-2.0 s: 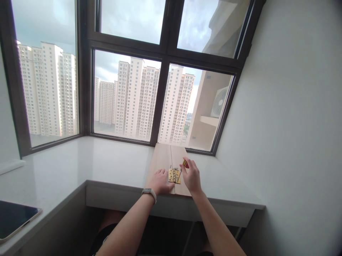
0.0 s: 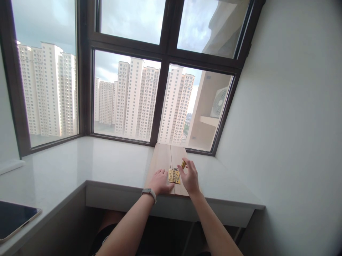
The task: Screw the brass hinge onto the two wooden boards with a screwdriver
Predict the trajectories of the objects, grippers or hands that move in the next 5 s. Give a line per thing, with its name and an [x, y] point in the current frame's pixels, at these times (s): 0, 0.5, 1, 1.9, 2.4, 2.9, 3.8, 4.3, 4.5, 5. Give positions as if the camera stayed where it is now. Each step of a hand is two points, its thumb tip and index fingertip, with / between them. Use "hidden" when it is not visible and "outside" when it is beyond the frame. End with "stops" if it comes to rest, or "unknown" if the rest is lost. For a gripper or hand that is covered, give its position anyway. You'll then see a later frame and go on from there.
yellow and black screwdriver: [182, 169] [183, 168] [183, 168] [183, 168] [182, 167] [183, 168] [187, 184] [188, 182] [186, 180] [183, 165]
right hand: [181, 166]/[182, 159] [183, 165]/[183, 157] [183, 166]/[184, 157] [185, 165]/[185, 157] [183, 165]/[184, 157] [183, 166]/[184, 157] [175, 181]/[178, 181] [177, 180]/[178, 179] [177, 181]/[176, 178] [177, 166]/[176, 167]

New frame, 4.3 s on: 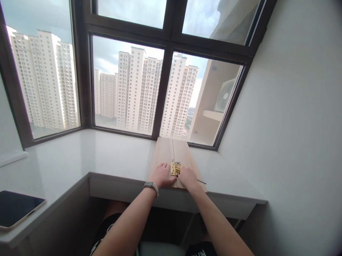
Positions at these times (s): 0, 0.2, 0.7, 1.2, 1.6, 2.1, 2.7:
yellow and black screwdriver: [190, 176] [189, 174] [186, 159] [185, 154] [187, 162] [188, 167] [188, 167]
left hand: [177, 177]/[172, 167] [176, 177]/[172, 168] [176, 177]/[171, 167] [176, 176]/[172, 166] [176, 176]/[172, 164] [163, 165]/[161, 159] [160, 168]/[157, 161]
right hand: [180, 175]/[181, 173] [180, 175]/[179, 172] [180, 160]/[179, 162] [182, 152]/[182, 152] [188, 163]/[187, 160] [188, 170]/[193, 168] [188, 176]/[194, 169]

